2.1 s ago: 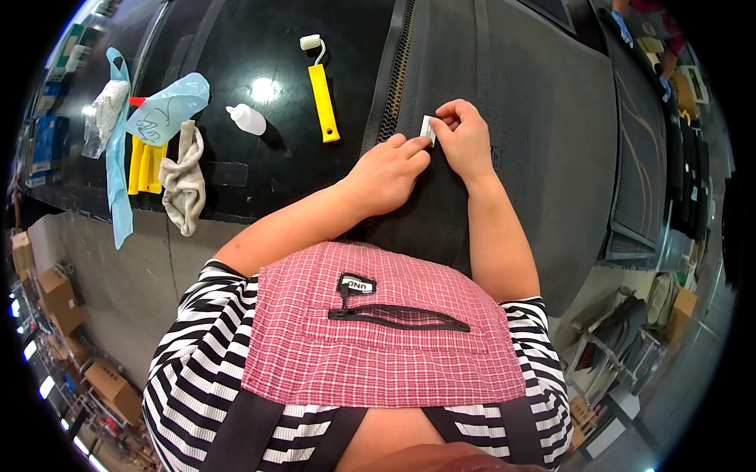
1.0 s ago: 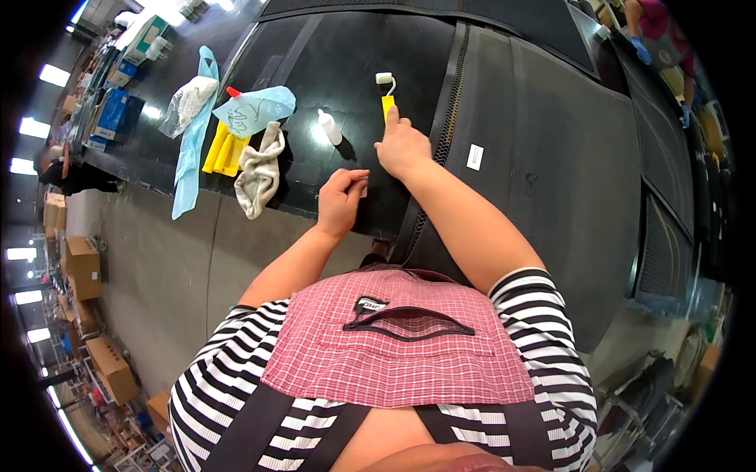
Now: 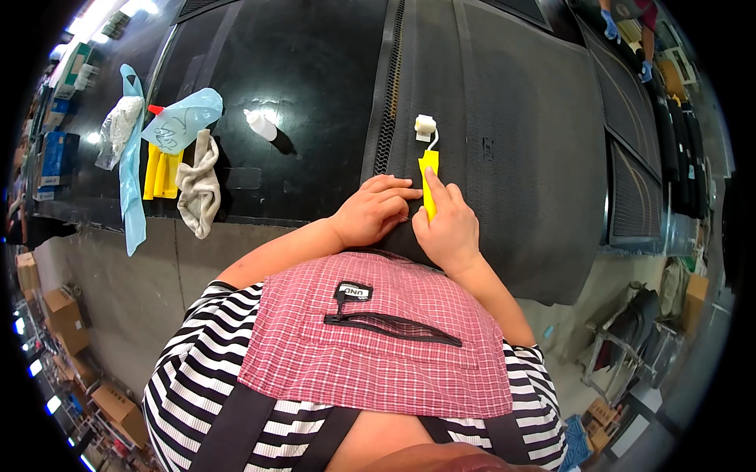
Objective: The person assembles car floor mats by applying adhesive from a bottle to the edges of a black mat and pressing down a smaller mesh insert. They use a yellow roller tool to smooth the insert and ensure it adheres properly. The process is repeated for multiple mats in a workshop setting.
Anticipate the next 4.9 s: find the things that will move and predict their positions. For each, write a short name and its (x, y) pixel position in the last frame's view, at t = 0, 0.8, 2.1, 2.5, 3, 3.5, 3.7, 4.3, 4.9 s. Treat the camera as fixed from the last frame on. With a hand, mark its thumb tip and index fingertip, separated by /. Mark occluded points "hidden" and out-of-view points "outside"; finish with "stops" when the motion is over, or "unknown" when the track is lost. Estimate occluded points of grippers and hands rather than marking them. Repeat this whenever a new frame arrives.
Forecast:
yellow-handled roller: (429, 172) (437, 148) (427, 197) (431, 182) (432, 164) (438, 168) (437, 167) (444, 191) (438, 188)
left hand: (400, 217)/(402, 214) (401, 218)/(403, 215) (404, 218)/(403, 213) (404, 219)/(402, 214) (403, 219)/(402, 215) (404, 219)/(402, 215) (404, 220)/(402, 215) (391, 171)/(391, 167) (395, 172)/(394, 168)
right hand: (424, 210)/(431, 172) (439, 180)/(444, 142) (425, 235)/(430, 192) (428, 220)/(434, 177) (430, 196)/(437, 155) (437, 207)/(444, 163) (438, 205)/(442, 165) (445, 235)/(450, 186) (444, 229)/(447, 183)

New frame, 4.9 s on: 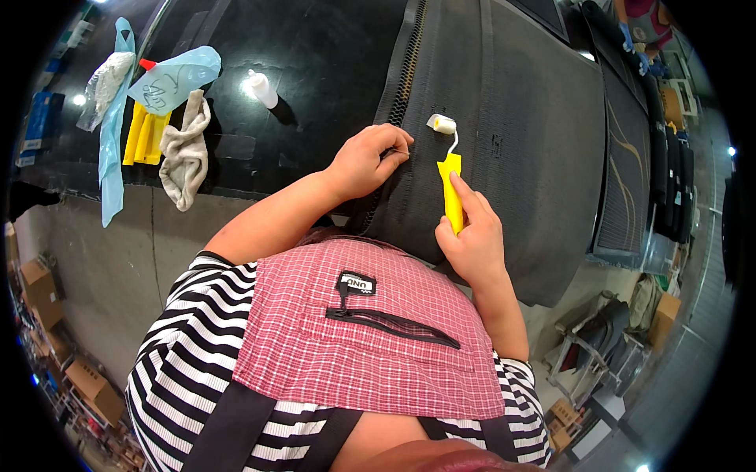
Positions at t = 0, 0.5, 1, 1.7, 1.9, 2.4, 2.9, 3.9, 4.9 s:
yellow-handled roller: (450, 179) (458, 185) (456, 186) (464, 198) (458, 200) (456, 186) (454, 175) (454, 165) (451, 158)
left hand: (401, 156)/(401, 152) (411, 156)/(409, 152) (411, 159)/(411, 156) (410, 154)/(410, 150) (411, 156)/(409, 152) (410, 157)/(411, 154) (420, 163)/(417, 160) (423, 163)/(418, 157) (427, 155)/(424, 150)
right hand: (447, 222)/(456, 176) (455, 234)/(463, 185) (454, 231)/(461, 184) (463, 249)/(469, 198) (460, 247)/(463, 198) (456, 230)/(461, 185) (455, 220)/(460, 175) (453, 208)/(459, 165) (448, 199)/(454, 157)

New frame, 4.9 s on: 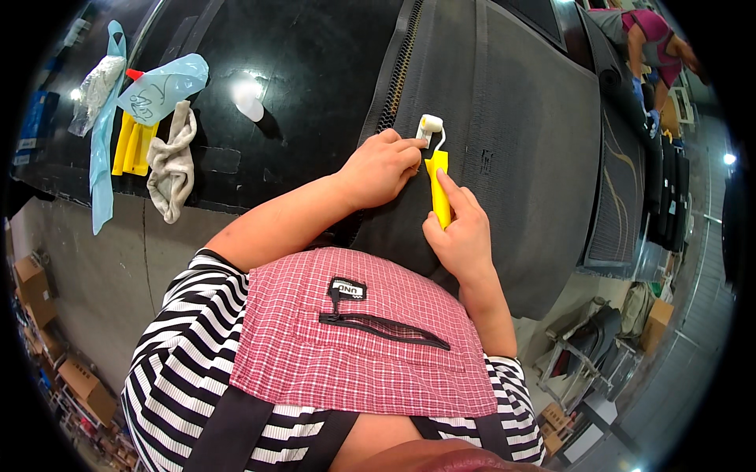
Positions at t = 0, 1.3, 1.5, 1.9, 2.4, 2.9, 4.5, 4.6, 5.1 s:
yellow-handled roller: (438, 175) (438, 156) (462, 164) (438, 198) (424, 201) (450, 211) (438, 241) stops
small white label: hidden hidden hidden hidden hidden (438, 147) (483, 167) stops
left hand: (414, 171)/(412, 165) (411, 173)/(410, 165) (413, 167)/(411, 163) (415, 118)/(417, 123) (416, 112)/(414, 116) (441, 133)/(443, 131) (472, 222)/(468, 197) (472, 220)/(467, 196) (474, 212)/(466, 190)
right hand: (434, 217)/(442, 174) (434, 192)/(442, 151) (452, 203)/(468, 161) (429, 239)/(441, 196) (416, 241)/(423, 197) (430, 245)/(451, 218) (489, 152)/(490, 153) (489, 151)/(490, 153) (487, 146)/(487, 149)

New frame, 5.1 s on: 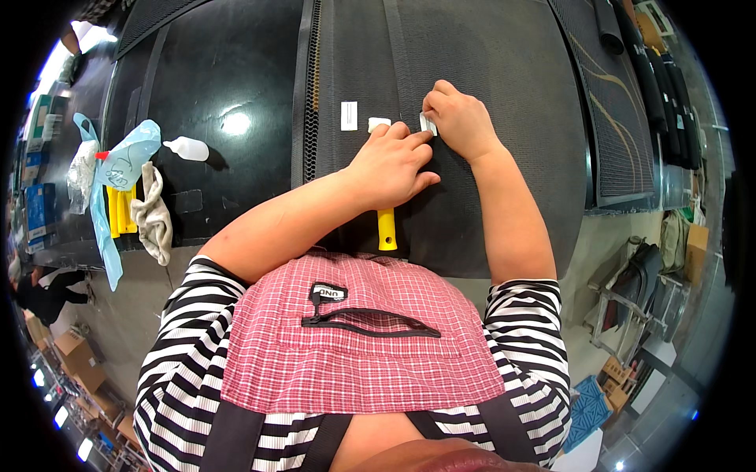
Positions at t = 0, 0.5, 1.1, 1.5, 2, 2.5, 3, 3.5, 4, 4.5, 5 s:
yellow-handled roller: (386, 217) (386, 217) (386, 217) (457, 175) (442, 165) (442, 156) (442, 153) (473, 150) (459, 183) (442, 182) (454, 185)
left hand: (432, 179)/(419, 159) (433, 174)/(419, 157) (372, 170)/(370, 164) (403, 188)/(404, 180) (424, 180)/(421, 163) (425, 181)/(420, 163) (425, 182)/(422, 159) (424, 178)/(416, 166) (413, 111)/(425, 106) (405, 114)/(422, 109) (407, 112)/(425, 108)
right hand: (430, 106)/(433, 109) (428, 106)/(434, 103) (382, 210)/(403, 173) (445, 207)/(466, 162) (445, 190)/(450, 155) (444, 181)/(450, 147) (445, 178)/(450, 144) (468, 179)/(478, 141) (457, 212)/(466, 174) (443, 207)/(450, 169) (457, 214)/(461, 175)

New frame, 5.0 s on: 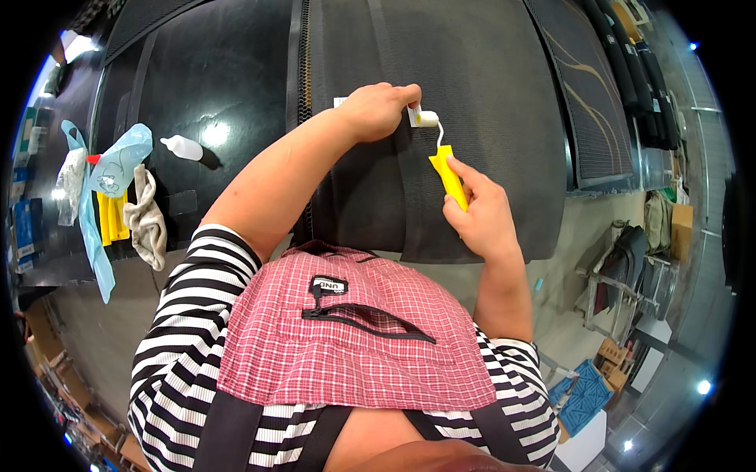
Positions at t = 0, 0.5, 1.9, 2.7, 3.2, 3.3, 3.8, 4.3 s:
yellow-handled roller: (445, 168) (441, 182) (202, 204) (183, 214) stops
small white label: (339, 103) (339, 103) (339, 103) (339, 103) (339, 103) (339, 103) (385, 129) hidden
small white label: (415, 114) (415, 114) (415, 114) (415, 114) (415, 114) (415, 114) (455, 166) hidden
pair of folded black mats: (431, 133) (431, 133) (431, 133) (436, 128) (442, 138) (443, 140) (493, 187) outside
left hand: (394, 107)/(411, 102) (391, 106)/(411, 101) (233, 251)/(244, 250) (319, 231)/(331, 225) (325, 188)/(309, 182) (340, 197)/(312, 173) (364, 259)/(339, 213) unknown
right hand: (449, 197)/(449, 161) (447, 209)/(447, 174) (211, 222)/(209, 188) (543, 200)/(550, 194) (555, 166)/(544, 169) (554, 167)/(546, 166) (595, 216)/(594, 200) (619, 15)/(617, 8)

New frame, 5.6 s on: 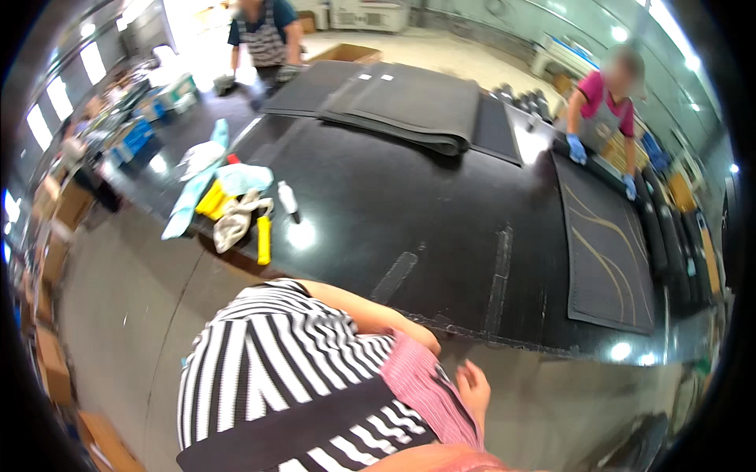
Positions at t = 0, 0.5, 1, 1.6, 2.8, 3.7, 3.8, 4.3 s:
left hand: (426, 373)/(427, 367) (450, 446)/(452, 438) outside outside outside outside unknown
right hand: (460, 378)/(467, 364) (442, 458)/(448, 452) outside (316, 448)/(309, 442) outside (281, 456)/(269, 447) outside/(271, 470) outside

